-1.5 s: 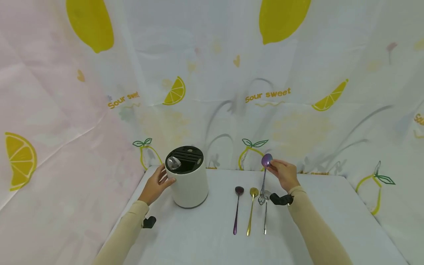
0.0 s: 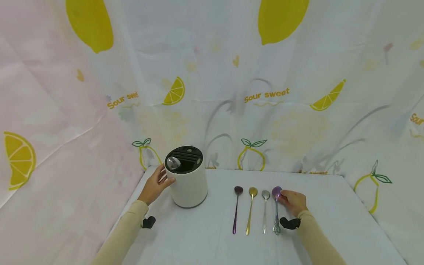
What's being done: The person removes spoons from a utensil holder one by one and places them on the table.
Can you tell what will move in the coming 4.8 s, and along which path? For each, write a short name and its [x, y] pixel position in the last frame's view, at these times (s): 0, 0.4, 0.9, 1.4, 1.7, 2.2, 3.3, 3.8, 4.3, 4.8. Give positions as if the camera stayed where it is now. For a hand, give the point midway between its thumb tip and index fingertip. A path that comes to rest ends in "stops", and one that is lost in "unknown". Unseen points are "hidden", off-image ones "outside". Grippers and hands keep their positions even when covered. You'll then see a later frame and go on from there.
silver spoon with black patterned handle: [173, 163] [173, 163] [173, 163] [173, 163] [173, 163] [173, 163] [173, 163] [174, 162] [177, 161] [181, 154]
right hand: [277, 194] [276, 194] [281, 195] [280, 189] [263, 178] [224, 164] [179, 162] [175, 164] [178, 164] [182, 156]

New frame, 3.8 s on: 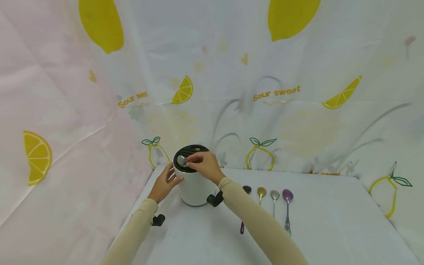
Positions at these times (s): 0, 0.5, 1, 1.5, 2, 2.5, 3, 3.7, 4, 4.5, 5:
silver spoon with black patterned handle: [182, 160] [185, 160] [189, 153] [201, 144] [212, 138] [234, 144] [252, 152] [278, 168] [286, 176] [301, 190] [303, 202]
right hand: [183, 163] [186, 162] [190, 154] [203, 139] [217, 125] [240, 128] [257, 134] [282, 147] [291, 154] [306, 169] [307, 180]

